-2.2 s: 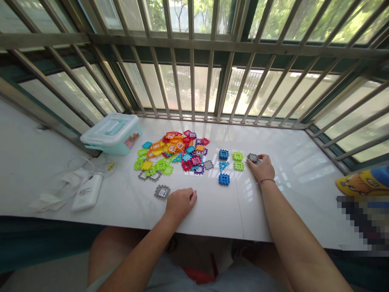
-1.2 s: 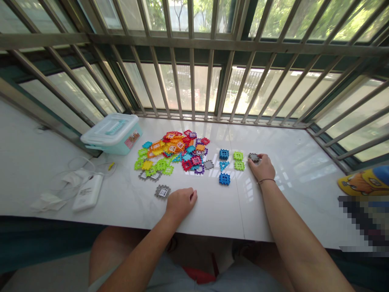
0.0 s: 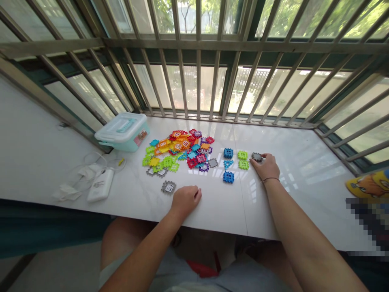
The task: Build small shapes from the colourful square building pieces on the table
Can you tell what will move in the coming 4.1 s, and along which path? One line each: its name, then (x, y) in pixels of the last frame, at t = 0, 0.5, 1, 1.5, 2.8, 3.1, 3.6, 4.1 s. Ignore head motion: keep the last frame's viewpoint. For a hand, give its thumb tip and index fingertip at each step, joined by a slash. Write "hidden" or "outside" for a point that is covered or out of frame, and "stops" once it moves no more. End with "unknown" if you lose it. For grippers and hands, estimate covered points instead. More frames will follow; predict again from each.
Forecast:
solid grey square piece: (213, 163) (213, 163) (215, 167) (206, 188) (207, 192) (208, 193) (224, 193) (261, 162)
left hand: (199, 190)/(195, 196) (212, 186)/(213, 175) (218, 183)/(219, 175) (208, 196)/(209, 190) (198, 194)/(203, 191) (202, 196)/(204, 195) (202, 194)/(201, 199) (203, 194)/(201, 200)
right hand: (251, 159)/(262, 156) (255, 156)/(262, 156) (256, 156)/(262, 157) (257, 156)/(263, 157) (213, 209)/(221, 197) (206, 199)/(210, 187) (221, 195)/(229, 187) (256, 162)/(265, 158)

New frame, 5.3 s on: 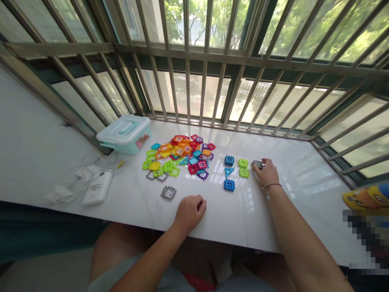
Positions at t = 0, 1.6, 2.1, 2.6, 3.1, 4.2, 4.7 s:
grey square frame piece: (151, 175) (151, 175) (151, 175) (151, 175) (151, 175) (142, 193) (134, 202)
grey square frame piece: (162, 177) (162, 177) (162, 177) (162, 177) (162, 177) (155, 187) (151, 192)
left hand: (203, 201)/(200, 209) (219, 240)/(217, 220) unknown
right hand: (254, 165)/(261, 160) (197, 196)/(192, 187) (188, 202)/(183, 196) (201, 216)/(196, 212) (244, 223)/(243, 218) stops

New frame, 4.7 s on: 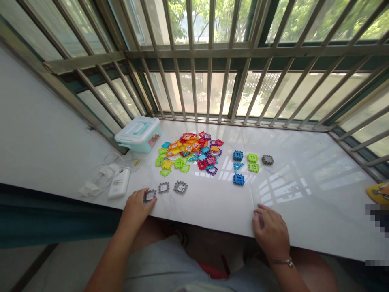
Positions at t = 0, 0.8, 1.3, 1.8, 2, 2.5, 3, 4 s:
grey square window piece: (181, 187) (181, 187) (181, 187) (190, 187) (199, 187) (204, 173) (206, 175) (218, 195)
grey square frame piece: (150, 195) (161, 188) (160, 188) (180, 188) (188, 189) hidden hidden (191, 178)
left hand: (154, 197)/(149, 190) (163, 193)/(166, 182) (165, 189)/(161, 182) (186, 190)/(178, 182) (196, 192)/(187, 182) (205, 179)/(203, 170) (205, 182)/(206, 181) (178, 189)/(175, 198)

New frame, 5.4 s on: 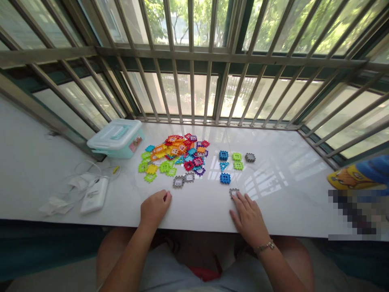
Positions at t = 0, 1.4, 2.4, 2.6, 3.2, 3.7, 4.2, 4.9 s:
grey square window piece: (235, 193) (253, 168) (252, 168) (252, 168) (252, 168) (252, 168) hidden hidden
grey square window piece: (189, 177) (189, 177) (189, 177) (192, 181) (230, 201) (241, 198) (254, 169) (253, 168)
right hand: (233, 211)/(233, 196) (248, 177)/(253, 169) (189, 200)/(188, 183) (192, 201)/(191, 186) (226, 214)/(229, 208) (238, 202)/(243, 199) (250, 171)/(258, 168) (249, 170)/(257, 166)

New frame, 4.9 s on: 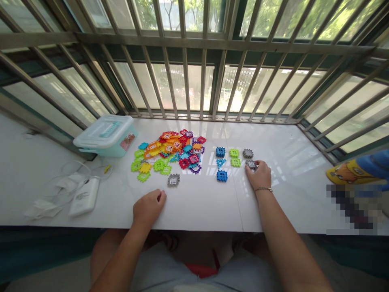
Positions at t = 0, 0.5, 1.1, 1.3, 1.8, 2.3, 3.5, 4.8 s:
grey square frame piece: (173, 180) (173, 180) (173, 180) (173, 180) (172, 180) (164, 182) (169, 188) (190, 203)
left hand: (162, 193)/(159, 201) (162, 193)/(159, 202) (162, 193)/(159, 202) (164, 193)/(160, 201) (168, 194)/(167, 186) (167, 192)/(161, 180) (172, 195)/(168, 188) (171, 198)/(171, 200)
right hand: (247, 166)/(255, 163) (246, 166)/(255, 162) (247, 166)/(255, 162) (247, 166)/(255, 162) (247, 166)/(255, 162) (247, 166)/(255, 162) (247, 166)/(255, 162) (195, 212)/(191, 200)

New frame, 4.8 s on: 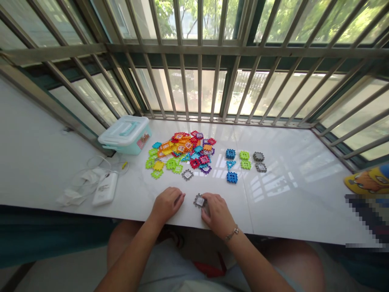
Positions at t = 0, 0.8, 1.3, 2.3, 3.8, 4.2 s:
grey square frame piece: (200, 201) (250, 187) (249, 178) (258, 174) (261, 167) (261, 166)
right hand: (205, 211)/(202, 199) (243, 190)/(254, 183) (247, 181)/(251, 174) (253, 175)/(263, 169) (257, 169)/(269, 163) (257, 168)/(269, 163)

